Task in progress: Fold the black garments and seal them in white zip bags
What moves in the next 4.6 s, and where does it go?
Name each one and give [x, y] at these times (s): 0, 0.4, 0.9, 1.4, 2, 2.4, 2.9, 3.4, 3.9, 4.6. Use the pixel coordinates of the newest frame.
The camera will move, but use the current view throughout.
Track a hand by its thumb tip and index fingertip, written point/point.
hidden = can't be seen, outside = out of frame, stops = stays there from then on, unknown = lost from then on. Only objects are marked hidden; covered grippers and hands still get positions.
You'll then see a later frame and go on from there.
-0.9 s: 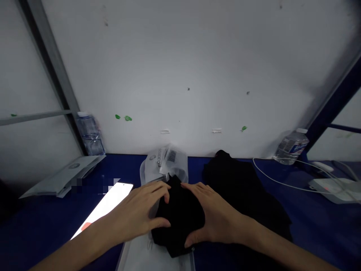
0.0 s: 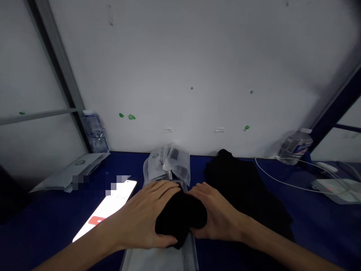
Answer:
folded black garment: [180, 215] [182, 214] [178, 214] [179, 213] [191, 203] [200, 213] [214, 187] [212, 187] [213, 177] [202, 202]
translucent white zip bag: [159, 254] [159, 254] [159, 254] [159, 254] [159, 254] [159, 254] [159, 226] [161, 225] [169, 225] [169, 226]
left hand: [173, 242]/[186, 193] [164, 226]/[172, 209] [171, 228]/[173, 198] [172, 219]/[174, 196] [171, 204]/[170, 188] [165, 220]/[159, 216] [157, 226]/[183, 224] [165, 222]/[175, 222] [173, 217]/[174, 223] [169, 199]/[168, 210]
right hand: [191, 230]/[186, 205] [192, 227]/[182, 201] [191, 231]/[180, 193] [185, 239]/[178, 186] [204, 216]/[194, 190] [216, 218]/[202, 197] [224, 192]/[215, 176] [224, 194]/[213, 177] [226, 190]/[214, 165] [212, 208]/[200, 186]

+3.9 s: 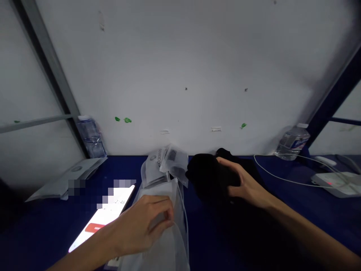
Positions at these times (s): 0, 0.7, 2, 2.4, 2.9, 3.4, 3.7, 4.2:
folded black garment: [209, 178] [197, 205] [187, 212] [190, 215] [193, 221] [188, 225] [186, 217] [193, 212]
translucent white zip bag: [162, 230] [159, 231] [153, 239] [151, 244] [152, 240] [151, 240] [151, 240] [163, 237]
left hand: [170, 221]/[170, 227] [164, 203]/[164, 214] [167, 205]/[170, 213] [169, 213]/[173, 224] [169, 205]/[174, 214] [163, 207]/[171, 218] [164, 210]/[173, 221] [164, 207]/[170, 200]
right hand: [222, 191]/[210, 166] [208, 210]/[195, 188] [196, 216]/[184, 229] [190, 225]/[188, 206] [203, 245]/[188, 211] [200, 236]/[188, 223] [197, 221]/[186, 214] [193, 219]/[195, 190]

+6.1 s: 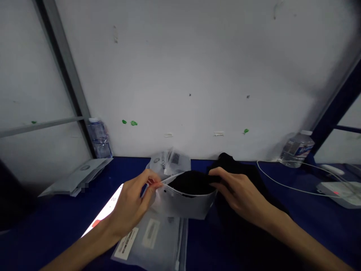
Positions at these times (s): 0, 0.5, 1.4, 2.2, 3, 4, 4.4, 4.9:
folded black garment: [191, 190] [190, 198] [186, 207] [186, 204] [183, 209] [183, 208] [184, 208] [185, 212]
translucent white zip bag: [186, 199] [186, 210] [184, 220] [185, 216] [182, 218] [181, 217] stops
left hand: [158, 183]/[159, 188] [172, 215]/[177, 187] [177, 227]/[174, 204] [175, 219]/[176, 200] [174, 228]/[177, 215] [174, 223]/[179, 212] [176, 215]/[166, 216] [176, 207]/[171, 192]
right hand: [212, 182]/[206, 178] [207, 200]/[199, 189] [197, 221]/[197, 203] [202, 204]/[199, 201] [194, 225]/[199, 214] [195, 223]/[200, 215] [195, 216]/[203, 212] [194, 216]/[197, 195]

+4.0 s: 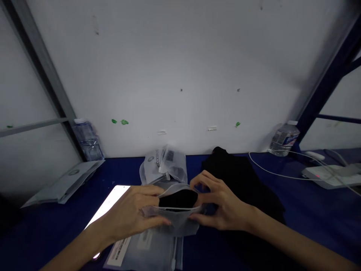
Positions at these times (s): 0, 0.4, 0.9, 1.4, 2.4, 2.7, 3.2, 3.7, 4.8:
translucent white zip bag: [177, 215] [179, 213] [180, 213] [177, 213] [173, 204] [175, 202] [175, 206] [176, 208] [176, 211]
left hand: [171, 221]/[174, 210] [172, 213]/[162, 215] [172, 205]/[167, 190] [169, 201]/[173, 199] [162, 190]/[165, 191] [163, 191]/[166, 193] [167, 197]/[170, 190] [166, 199]/[168, 192] [168, 203]/[168, 202]
right hand: [192, 218]/[196, 210] [191, 212]/[199, 207] [190, 212]/[193, 191] [187, 204]/[186, 200] [197, 186]/[204, 184] [199, 184]/[205, 184] [199, 185]/[198, 188] [198, 186]/[197, 189] [193, 189]/[186, 193]

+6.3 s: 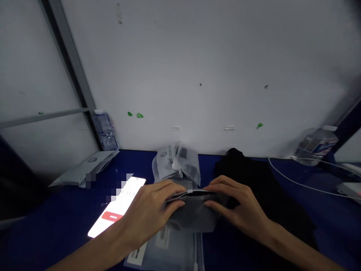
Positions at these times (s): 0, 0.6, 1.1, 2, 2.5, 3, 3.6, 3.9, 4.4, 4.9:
folded black garment: [193, 213] [194, 215] [193, 217] [190, 217] [189, 216] [193, 218] [196, 207] [197, 205] stops
translucent white zip bag: [192, 212] [193, 215] [192, 216] [188, 216] [188, 215] [191, 217] [194, 206] [196, 204] stops
left hand: [182, 202]/[188, 194] [187, 201]/[192, 194] [185, 197]/[189, 199] [179, 192]/[180, 199] [182, 200]/[185, 198] [182, 196]/[185, 199] [172, 187]/[170, 192] [170, 182]/[168, 188] [169, 183]/[169, 188] [170, 180]/[166, 187]
right hand: [207, 202]/[202, 192] [220, 209]/[204, 196] [217, 201]/[215, 203] [210, 199]/[204, 198] [200, 209]/[197, 197] [199, 202]/[198, 201] [208, 195]/[206, 194] [211, 192]/[208, 191] [213, 194]/[212, 190] [212, 192]/[211, 190]

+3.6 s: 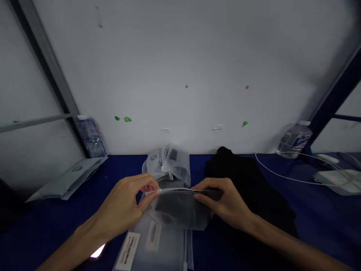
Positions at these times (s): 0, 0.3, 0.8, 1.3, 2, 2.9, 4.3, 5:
folded black garment: [182, 209] [183, 207] [183, 208] [182, 206] [181, 189] [172, 157] stops
translucent white zip bag: [180, 209] [182, 206] [181, 207] [181, 205] [178, 187] [170, 155] stops
loose black garment: [248, 191] [248, 191] [248, 191] [248, 191] [248, 191] [248, 191] [239, 195] [219, 209]
left hand: [159, 191]/[157, 197] [156, 186]/[155, 192] [155, 187]/[155, 193] [155, 184]/[153, 192] [130, 170]/[125, 168] [159, 179]/[158, 165] [158, 193]/[135, 213] [158, 199]/[135, 217]
right hand: [195, 195]/[193, 195] [197, 193]/[195, 191] [200, 194]/[198, 191] [198, 192]/[198, 191] [202, 173]/[200, 176] [201, 166]/[222, 177] [216, 185]/[228, 194] [224, 196]/[224, 198]

